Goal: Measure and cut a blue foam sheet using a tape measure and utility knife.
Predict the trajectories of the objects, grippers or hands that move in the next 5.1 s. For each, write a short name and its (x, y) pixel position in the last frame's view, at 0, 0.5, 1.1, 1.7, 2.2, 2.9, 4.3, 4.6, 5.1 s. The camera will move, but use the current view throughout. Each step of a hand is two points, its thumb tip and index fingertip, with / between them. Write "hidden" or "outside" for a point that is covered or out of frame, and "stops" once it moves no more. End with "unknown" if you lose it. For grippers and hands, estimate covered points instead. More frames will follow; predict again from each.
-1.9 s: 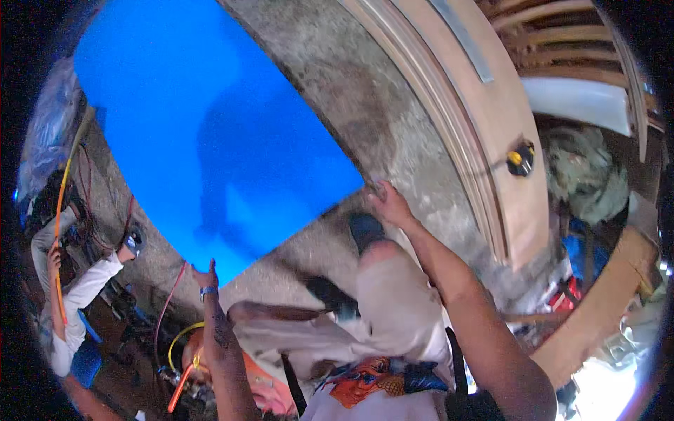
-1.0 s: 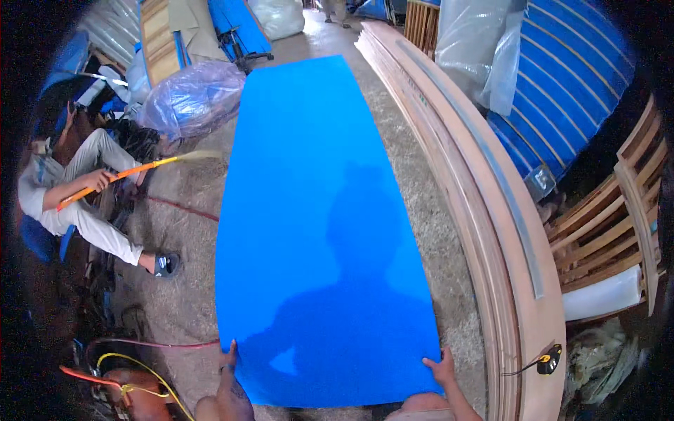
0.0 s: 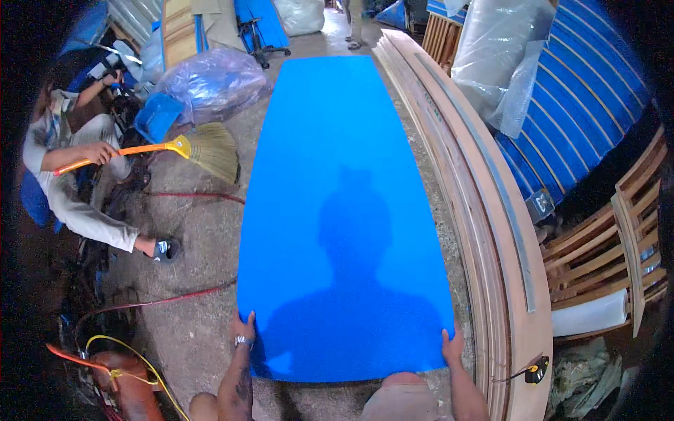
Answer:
blue foam sheet: (337, 174) (351, 203) (352, 184) stops
black and yellow tape measure: (536, 369) (536, 369) (536, 369) (537, 363) (495, 366) outside (285, 330) (296, 325) (298, 319)
long knife with wrapped handle: hidden hidden (398, 387) (558, 342) (525, 352) (369, 381) (478, 351) (455, 366) (433, 360)
left hand: (252, 310)/(236, 303) (246, 298)/(233, 295) (289, 295)/(266, 270) (347, 319)/(342, 308) (373, 363)/(371, 346) (330, 407)/(338, 404) (304, 322)/(298, 322) (313, 315)/(307, 315) (314, 314)/(310, 313)
right hand: (445, 328)/(453, 319) (444, 362)/(458, 352) (394, 404)/(405, 396) (534, 353)/(548, 357) (498, 359)/(505, 352) (348, 418)/(356, 405) (451, 357)/(454, 357) (431, 376)/(434, 375) (423, 382)/(435, 374)

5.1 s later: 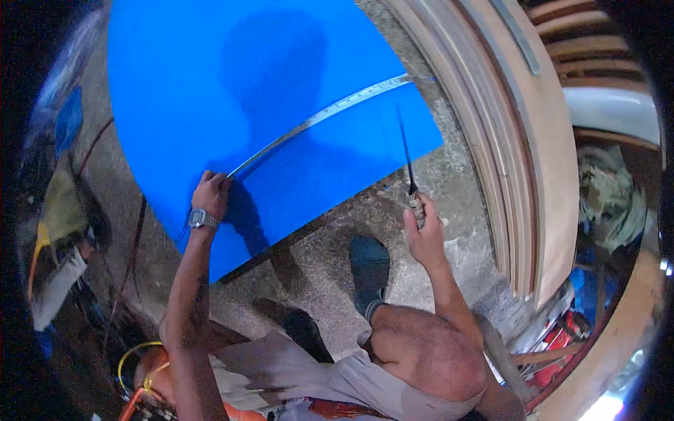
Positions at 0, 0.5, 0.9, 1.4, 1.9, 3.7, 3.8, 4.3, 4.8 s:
black and yellow tape measure: (217, 196) (220, 194) (220, 195) (221, 194) (219, 193) (127, 59) (122, 52) (138, 48) (145, 45)
long knife with wrapped handle: (410, 172) (356, 169) (353, 164) (354, 164) (353, 164) outside outside outside outside
left hand: (228, 178)/(226, 179) (230, 180)/(227, 179) (229, 180)/(226, 180) (229, 180)/(226, 178) (228, 180)/(226, 179) (139, 22)/(138, 28) (136, 18)/(135, 24) (152, 17)/(146, 25) (156, 10)/(149, 18)
right hand: (408, 210)/(421, 192) (372, 207)/(378, 186) (369, 200)/(375, 180) (369, 199)/(375, 178) (368, 199)/(373, 178) outside outside outside outside

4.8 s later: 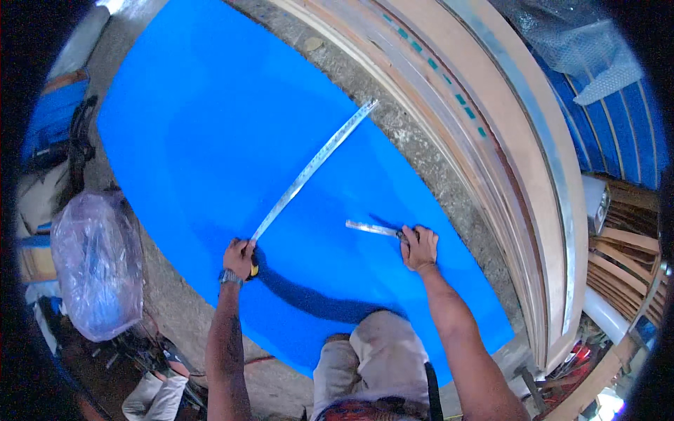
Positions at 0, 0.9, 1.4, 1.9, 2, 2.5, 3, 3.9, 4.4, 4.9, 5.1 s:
black and yellow tape measure: (250, 266) (245, 280) (248, 271) (247, 272) (248, 272) (247, 272) (232, 258) (216, 226) (141, 156) (154, 143) (153, 142)
long knife with wrapped handle: (383, 230) (431, 258) (371, 251) (351, 236) (352, 236) (345, 238) (417, 191) (275, 83) (291, 102) (295, 126) (296, 129)
left hand: (252, 245)/(246, 253) (249, 258)/(244, 263) (254, 256)/(251, 256) (253, 258)/(250, 256) (254, 257)/(251, 256) (253, 257)/(250, 256) (224, 235)/(226, 238) (203, 207)/(210, 219) (144, 141)/(148, 147) (155, 124)/(155, 135) (154, 125)/(153, 137)
right hand: (402, 245)/(404, 229) (431, 289)/(437, 279) (389, 281)/(391, 262) (371, 266)/(372, 246) (371, 266)/(372, 246) (367, 268)/(367, 250) (406, 237)/(417, 209) (290, 107)/(291, 85) (301, 116)/(305, 98) (309, 134)/(305, 111) (310, 137)/(306, 113)

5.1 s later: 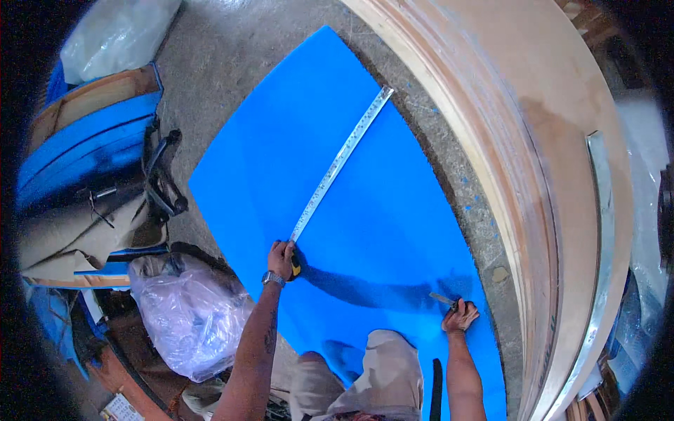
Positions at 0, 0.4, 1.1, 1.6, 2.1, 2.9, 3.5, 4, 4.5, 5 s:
black and yellow tape measure: (293, 266) (292, 261) (238, 183) (241, 178) (240, 172) (239, 173) (239, 174) (242, 173) (319, 184) (469, 58)
long knife with wrapped handle: (445, 301) (446, 289) (461, 308) (438, 274) (306, 138) (292, 135) (293, 135) (279, 136) (610, 305) (583, 327)
long metal straightedge: (605, 268) (605, 268) (605, 268) (605, 268) (605, 268) (605, 268) (605, 268) (605, 268) (595, 298) (584, 296)
left hand: (292, 243)/(290, 252) (295, 239)/(295, 246) (240, 160)/(240, 166) (241, 158)/(238, 163) (241, 158)/(239, 163) (240, 161)/(239, 161) (240, 161)/(239, 163) (242, 158)/(240, 162) (327, 136)/(330, 129) (511, 10)/outside
right hand: (453, 308)/(461, 298) (454, 303)/(462, 293) (447, 331)/(459, 322) (424, 309)/(437, 297) (318, 168)/(324, 153) (304, 161)/(309, 148) (305, 161)/(312, 147) (290, 153)/(301, 141) (585, 325)/(597, 329) (574, 315)/(591, 319)

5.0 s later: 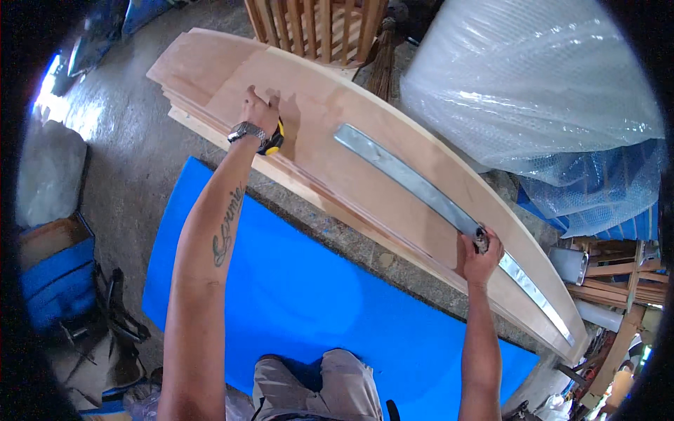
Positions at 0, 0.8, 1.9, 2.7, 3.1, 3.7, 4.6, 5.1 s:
black and yellow tape measure: (271, 138) (271, 116) stops
long knife with wrapped handle: (481, 237) (260, 288) (424, 356) (449, 352) (468, 370) (463, 367) (452, 379) (473, 365)
long metal straightedge: (463, 219) (295, 302) (294, 298) (304, 316) (345, 338) (347, 337) (316, 312) (299, 296)
left hand: (275, 93)/(248, 85) (375, 342)/(366, 318) (236, 259)/(203, 256) (217, 246)/(203, 241) (215, 237)/(202, 242) (212, 235)/(199, 241) (237, 249)/(218, 244) (232, 254)/(204, 250)
right hand: (462, 236)/(485, 227) (280, 319)/(305, 295) (419, 373)/(432, 363) (431, 366)/(436, 366) (443, 367)/(441, 375) (441, 365)/(441, 374) (453, 371)/(453, 370) (454, 364)/(457, 367)

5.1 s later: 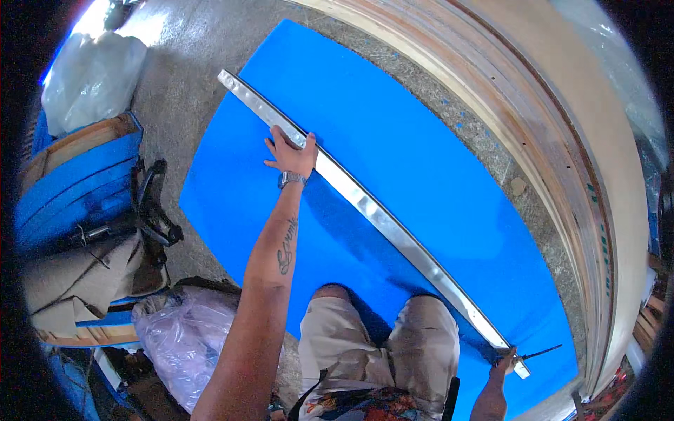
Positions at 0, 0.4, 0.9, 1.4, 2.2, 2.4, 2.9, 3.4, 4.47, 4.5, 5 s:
long knife with wrapped handle: (531, 355) (533, 354) (433, 178) (257, 76) (374, 191) (454, 272) (514, 355) (546, 357) (545, 259) (543, 262) (536, 248)
long metal straightedge: (379, 216) (385, 213) (348, 189) (338, 171) (349, 188) (382, 210) (401, 253) (341, 292) stops
left hand: (315, 135)/(276, 126) (317, 133)/(277, 122) (323, 174)/(281, 127) (334, 174)/(294, 129) (331, 168)/(290, 124) (326, 168)/(308, 130) (278, 133)/(261, 112) (317, 181)/(279, 172) (370, 241)/(340, 231) (370, 241)/(340, 231) (358, 236)/(329, 226)
right hand: (515, 347)/(513, 352) (514, 348)/(511, 350) (439, 215)/(449, 201) (269, 88)/(274, 79) (403, 215)/(397, 201) (470, 300)/(465, 282) (522, 378)/(521, 364) (537, 375)/(549, 363) (539, 280)/(550, 267) (539, 280)/(550, 268) (535, 275)/(547, 262)

